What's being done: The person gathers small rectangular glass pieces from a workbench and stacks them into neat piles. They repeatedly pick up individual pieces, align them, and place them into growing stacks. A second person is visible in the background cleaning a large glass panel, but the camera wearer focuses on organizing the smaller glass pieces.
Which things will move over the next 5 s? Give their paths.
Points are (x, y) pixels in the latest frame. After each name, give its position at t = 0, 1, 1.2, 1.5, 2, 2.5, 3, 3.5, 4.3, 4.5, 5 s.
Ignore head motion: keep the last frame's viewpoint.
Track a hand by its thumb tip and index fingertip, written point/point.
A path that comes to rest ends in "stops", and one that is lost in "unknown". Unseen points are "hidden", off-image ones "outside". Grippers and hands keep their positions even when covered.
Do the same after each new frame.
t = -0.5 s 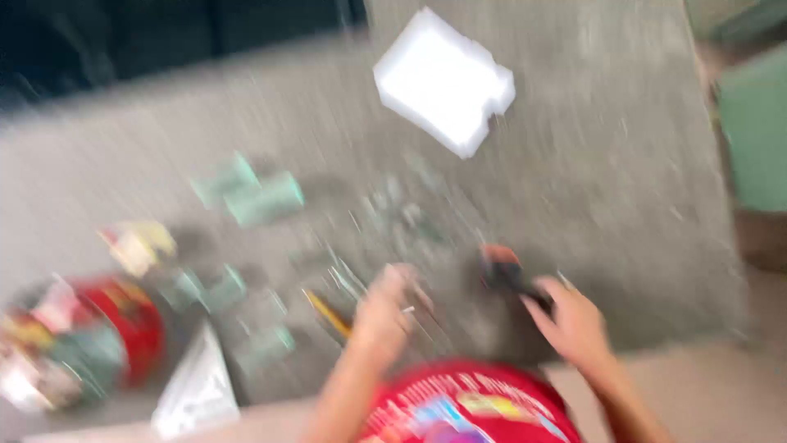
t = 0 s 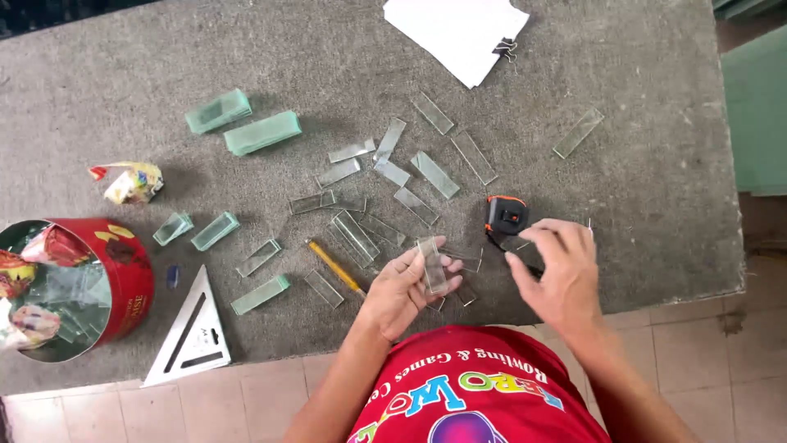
small rectangular glass piece: (432, 265) (448, 282) (453, 274) (540, 173) (536, 165) (536, 165) (536, 165) (538, 162) (424, 269) (425, 273) (428, 280)
small rectangular glass piece: (323, 288) (323, 288) (323, 288) (327, 295) (307, 290) (340, 295) (373, 286) (419, 270) (415, 279) (417, 284) (419, 292)
small rectangular glass piece: (432, 265) (447, 282) (452, 275) (539, 174) (530, 170) stops
left hand: (423, 254)/(440, 236) (448, 270)/(452, 265) (442, 263)/(446, 260) (345, 282)/(338, 280) (323, 293)/(300, 287) (346, 294)/(348, 270) (375, 290)/(373, 267) (416, 274)/(415, 246) (422, 274)/(425, 262) (425, 276)/(426, 271) (430, 280)/(425, 278)
right hand: (511, 254)/(521, 239) (440, 316)/(435, 247) (447, 304)/(446, 232) (520, 194)/(551, 134) (481, 212)/(488, 193) (420, 306)/(418, 282) (451, 261)/(453, 253) (531, 175)/(544, 180) (431, 280)/(433, 281) (429, 285)/(431, 287) (418, 326)/(412, 242)

